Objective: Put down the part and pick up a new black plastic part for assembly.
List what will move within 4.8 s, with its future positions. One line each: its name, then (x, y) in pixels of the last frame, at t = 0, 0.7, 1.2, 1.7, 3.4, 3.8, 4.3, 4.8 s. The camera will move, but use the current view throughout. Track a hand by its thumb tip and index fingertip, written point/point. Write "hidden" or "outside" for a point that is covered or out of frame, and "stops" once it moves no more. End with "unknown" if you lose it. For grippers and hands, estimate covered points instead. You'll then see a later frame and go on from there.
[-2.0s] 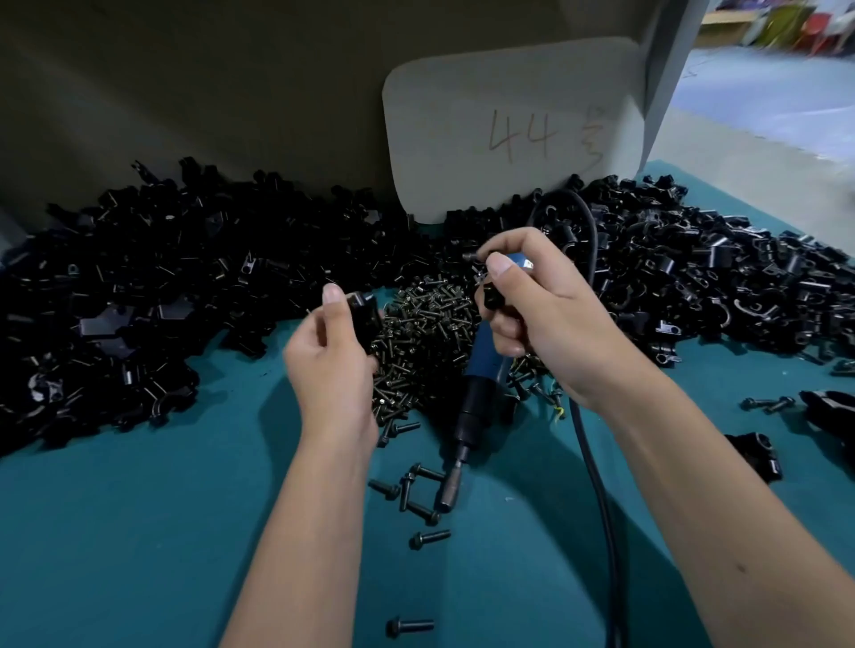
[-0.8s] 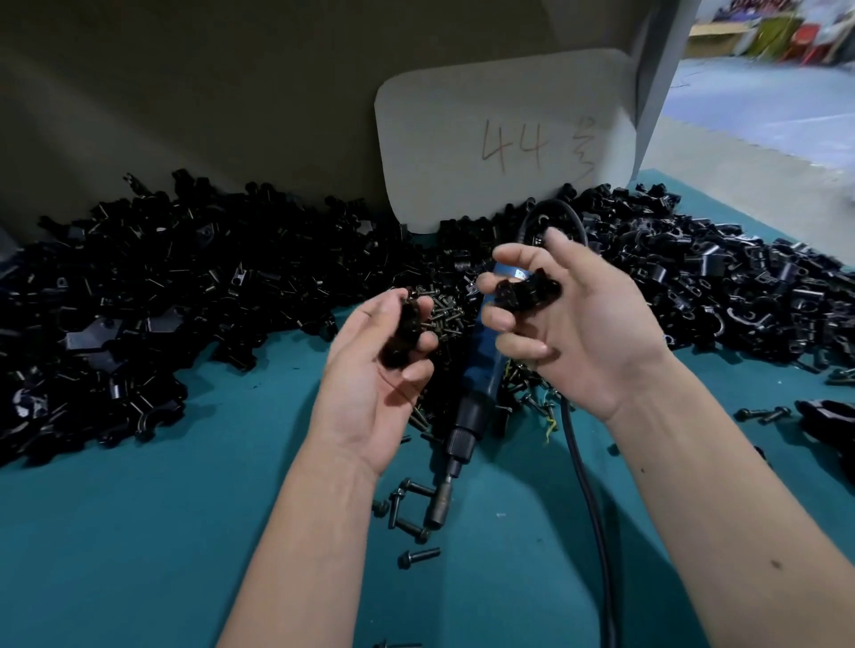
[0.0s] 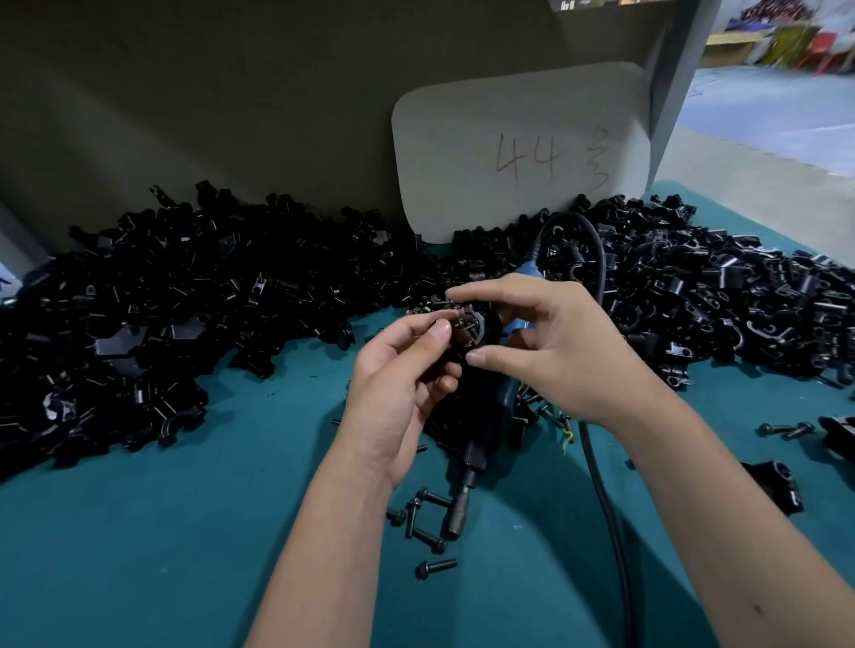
black plastic bracket body: (444, 346) (440, 345) (451, 352) (451, 345) (366, 343) (359, 344) (409, 343) (451, 352)
black curved clamp cap: (480, 325) (471, 313) (473, 324) (470, 311) (379, 316) (371, 315) (424, 320) (465, 327)
dark flange screw: (434, 498) (434, 498) (434, 498) (434, 498) hidden (409, 349) (480, 297) (467, 308)
left hand: (444, 324)/(461, 315) (450, 327)/(442, 296) (470, 343)/(463, 314) (468, 335)/(459, 301) (366, 312)/(366, 308) (355, 309)/(353, 307) (412, 317)/(410, 308) (463, 338)/(451, 319)
right hand: (470, 358)/(452, 297) (469, 316)/(460, 271) (472, 303)/(494, 314) (475, 323)/(480, 287) (406, 511)/(403, 458) (410, 360)/(414, 372) (481, 303)/(463, 314) (472, 300)/(476, 311)

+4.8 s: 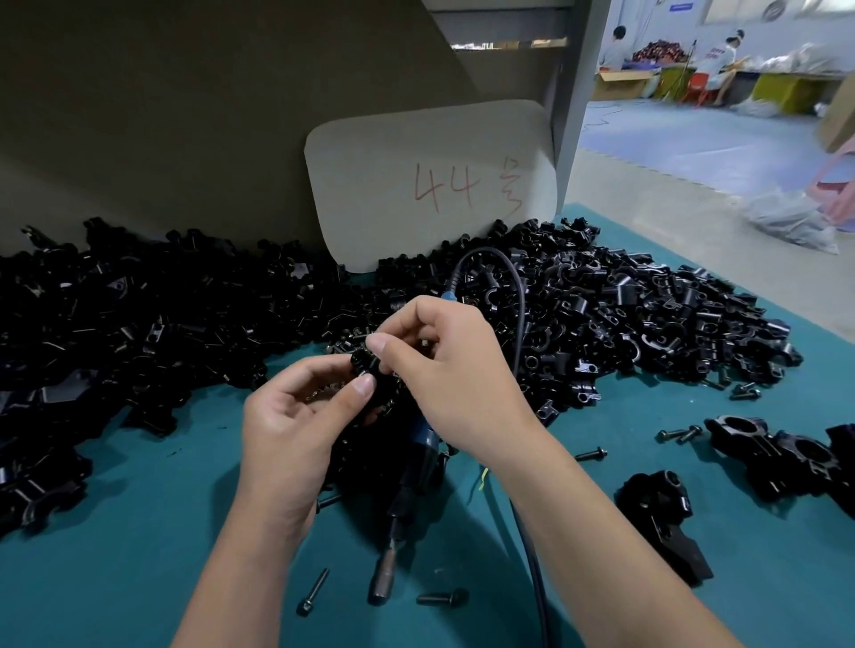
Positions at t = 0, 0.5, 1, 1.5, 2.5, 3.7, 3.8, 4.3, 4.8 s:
black plastic bracket body: (358, 394) (346, 387) (367, 396) (368, 400) (364, 395) (359, 397) (363, 397) (372, 399) (338, 396)
black curved clamp cap: (371, 367) (358, 359) (377, 371) (376, 376) (371, 369) (366, 374) (368, 373) (377, 376) (345, 366)
dark flange screw: (373, 347) (358, 349) (375, 361) (375, 368) (369, 362) (362, 368) (364, 367) (372, 366) (324, 361)
left hand: (367, 380)/(359, 358) (350, 373)/(349, 351) (376, 388)/(375, 363) (380, 390)/(376, 368) (376, 389)/(374, 365) (371, 388)/(369, 364) (374, 389)/(373, 365) (387, 391)/(379, 364) (352, 376)/(346, 361)
right hand: (378, 338)/(381, 350) (369, 354)/(370, 361) (374, 331)/(418, 392) (377, 350)/(418, 396) (374, 343)/(405, 382) (367, 350)/(405, 395) (367, 345)/(403, 389) (369, 334)/(415, 393) (459, 351)/(408, 353)

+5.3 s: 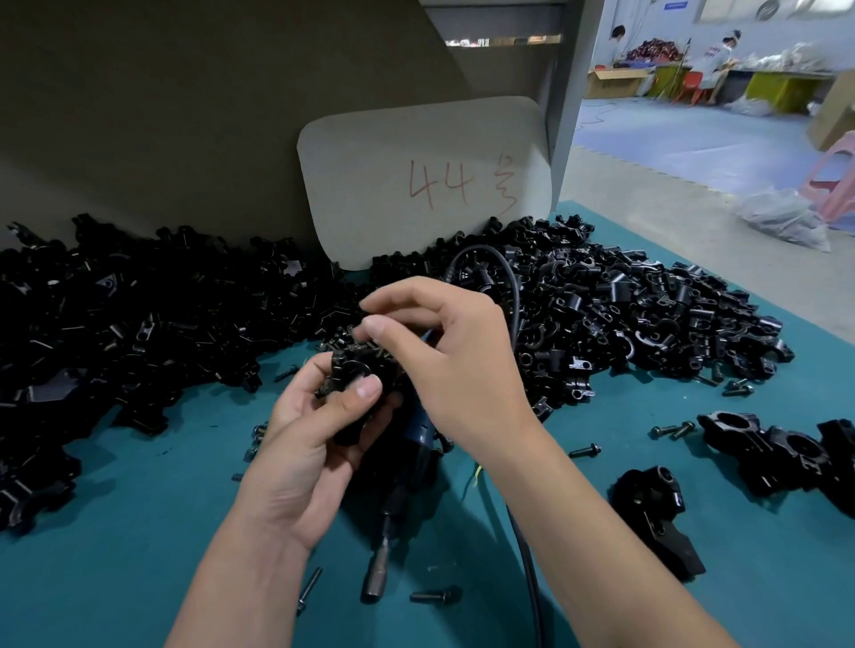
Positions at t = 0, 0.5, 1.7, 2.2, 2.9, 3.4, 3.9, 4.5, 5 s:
black plastic bracket body: (350, 404) (343, 397) (341, 399) (344, 401) (333, 399) (327, 399) (317, 402) (330, 404) (323, 400)
black curved clamp cap: (359, 370) (347, 360) (342, 364) (346, 365) (330, 362) (324, 363) stops
dark flange screw: (337, 355) (323, 353) (321, 355) (324, 354) (312, 351) (310, 351) (295, 355) (314, 358) (304, 360)
dark flange screw: (363, 334) (365, 333) (361, 343) (362, 347) (349, 347) (342, 350) (337, 349) (350, 353) (338, 353)
left hand: (385, 381)/(369, 347) (370, 378)/(353, 347) (366, 384)/(349, 350) (375, 384)/(364, 347) (368, 379)/(353, 344) (354, 389)/(349, 348) (356, 386)/(338, 345) (362, 391)/(352, 356) (361, 378)/(336, 357)
right hand: (380, 321)/(371, 314) (374, 318)/(371, 311) (376, 331)/(356, 328) (355, 335)/(373, 349) (341, 337)/(344, 347) (332, 346)/(350, 352) (332, 337)/(325, 345) (342, 338)/(353, 355) (370, 330)/(420, 345)

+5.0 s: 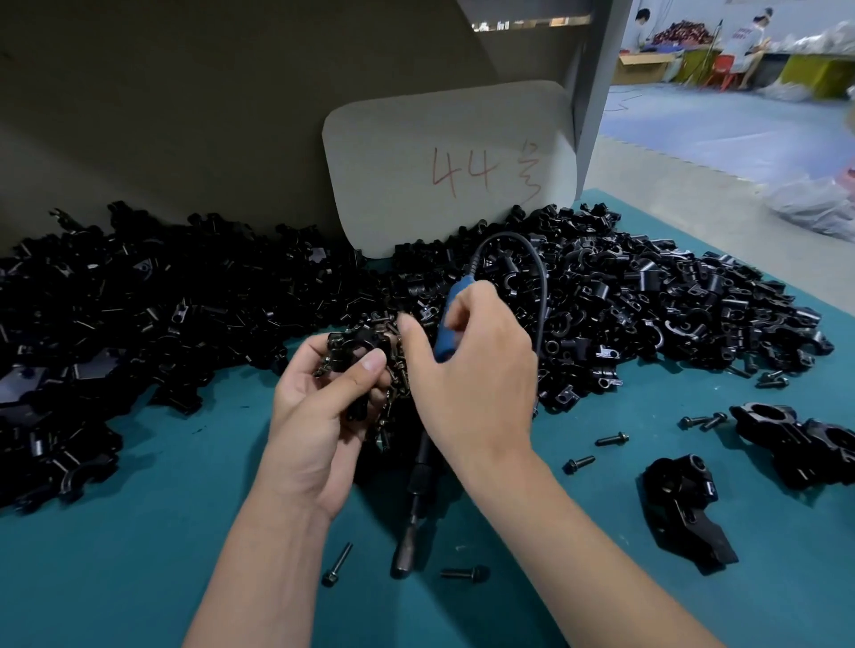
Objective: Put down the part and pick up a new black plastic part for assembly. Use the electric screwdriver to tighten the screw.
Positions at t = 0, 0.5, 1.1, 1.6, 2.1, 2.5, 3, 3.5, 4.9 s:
blue electric screwdriver: (437, 408) (451, 371) (591, 260) (605, 278) (603, 285) (602, 287) (597, 289) (590, 284) hidden
black plastic bracket body: (354, 381) (341, 393) (389, 411) (388, 413) (390, 415) (391, 416) (393, 416) (392, 417) (374, 388)
black curved clamp cap: (354, 349) (351, 361) hidden hidden hidden hidden hidden hidden (390, 377)
dark flange screw: (337, 342) (325, 355) hidden hidden hidden hidden hidden hidden hidden
dark flange screw: (369, 335) (370, 357) hidden hidden hidden hidden hidden hidden hidden
left hand: (391, 360)/(367, 340) (357, 352)/(356, 349) (405, 386)/(403, 383) (404, 388)/(407, 386) (408, 391)/(408, 390) (411, 394)/(411, 391) (411, 393)/(411, 392) (409, 397)/(408, 394) (407, 379)/(401, 370)
right hand: (400, 314)/(449, 329) (435, 344)/(468, 330) (533, 208)/(561, 232) (569, 214)/(589, 234) (574, 223)/(590, 244) (567, 236)/(592, 254) (564, 243)/(587, 257) (558, 236)/(584, 255) unknown

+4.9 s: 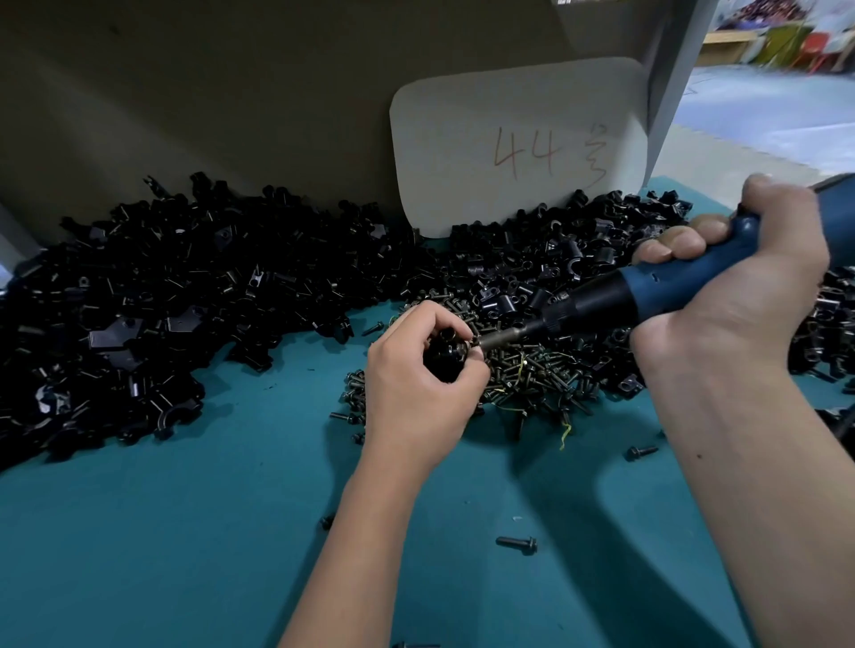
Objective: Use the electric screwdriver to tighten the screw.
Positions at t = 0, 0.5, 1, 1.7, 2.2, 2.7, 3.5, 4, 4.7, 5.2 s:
blue electric screwdriver: hidden hidden (695, 280) (678, 284) (665, 294) (664, 302) (680, 282) (673, 282) (662, 283) (663, 276)
black plastic bracket body: (442, 358) (455, 362) (462, 358) (459, 363) (449, 365) (455, 367) (463, 366) (388, 355) (454, 385) (465, 385)
black curved clamp cap: (458, 349) (467, 355) (470, 353) (466, 359) (456, 361) (462, 362) (471, 361) hidden hidden hidden
left hand: (474, 352)/(470, 342) (487, 360)/(482, 348) (490, 363)/(480, 346) (478, 366)/(471, 357) (465, 366)/(462, 356) (469, 369)/(465, 357) (494, 370)/(487, 375) (387, 320)/(389, 333) (443, 343)/(462, 366) (454, 350)/(469, 372)

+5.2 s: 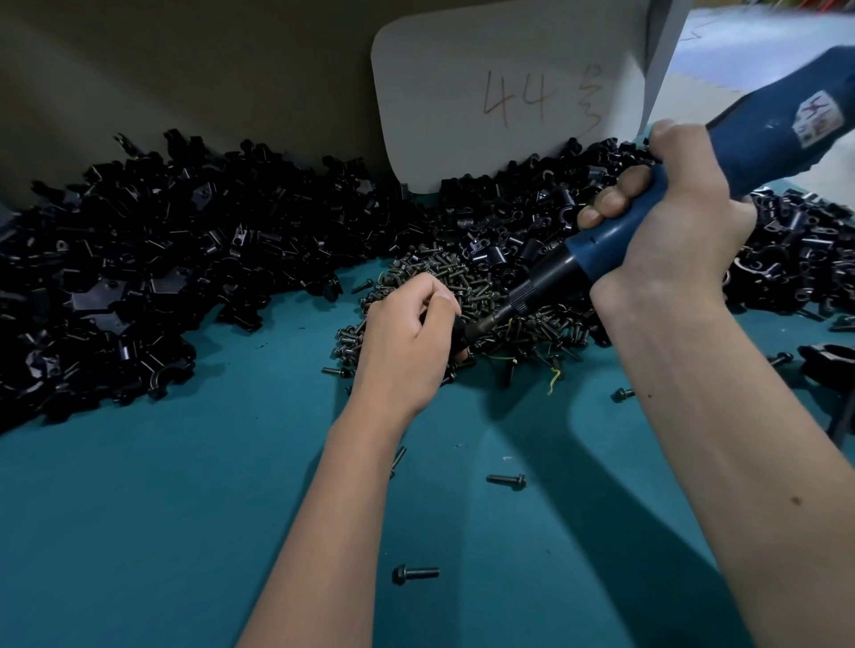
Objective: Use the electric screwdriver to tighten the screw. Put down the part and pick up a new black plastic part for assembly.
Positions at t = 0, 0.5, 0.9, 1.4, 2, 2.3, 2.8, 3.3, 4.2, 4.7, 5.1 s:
blue electric screwdriver: (652, 210) (650, 201) (643, 211) (505, 286) (469, 314) stops
black plastic bracket body: (454, 334) (454, 331) (378, 308) (375, 303) (592, 285) (797, 364) outside (832, 392) (771, 382) stops
black curved clamp cap: hidden hidden hidden (384, 289) (572, 256) hidden hidden hidden (745, 353) stops
black plastic bracket body: hidden hidden hidden hidden hidden hidden hidden hidden (346, 303) (375, 264) (440, 268)
black curved clamp cap: hidden hidden hidden hidden hidden hidden hidden (628, 292) (395, 273) (448, 224) (480, 225)
left hand: (443, 299)/(458, 321) (443, 296)/(448, 322) (396, 289)/(404, 317) (354, 285)/(375, 282) (587, 249)/(590, 242) (768, 371)/(760, 361) (770, 325)/(749, 284) (615, 306)/(623, 271) (345, 302)/(331, 286) (388, 272)/(386, 250) (449, 284)/(445, 259)
right hand: (632, 142)/(653, 164) (636, 144)/(667, 162) (648, 103)/(646, 144) (484, 263)/(503, 246) (579, 214)/(588, 270) (740, 294)/(810, 341) (793, 265)/(788, 270) (628, 300)/(624, 307) (394, 286)/(403, 274) (439, 248)/(430, 205) (499, 182)/(456, 213)

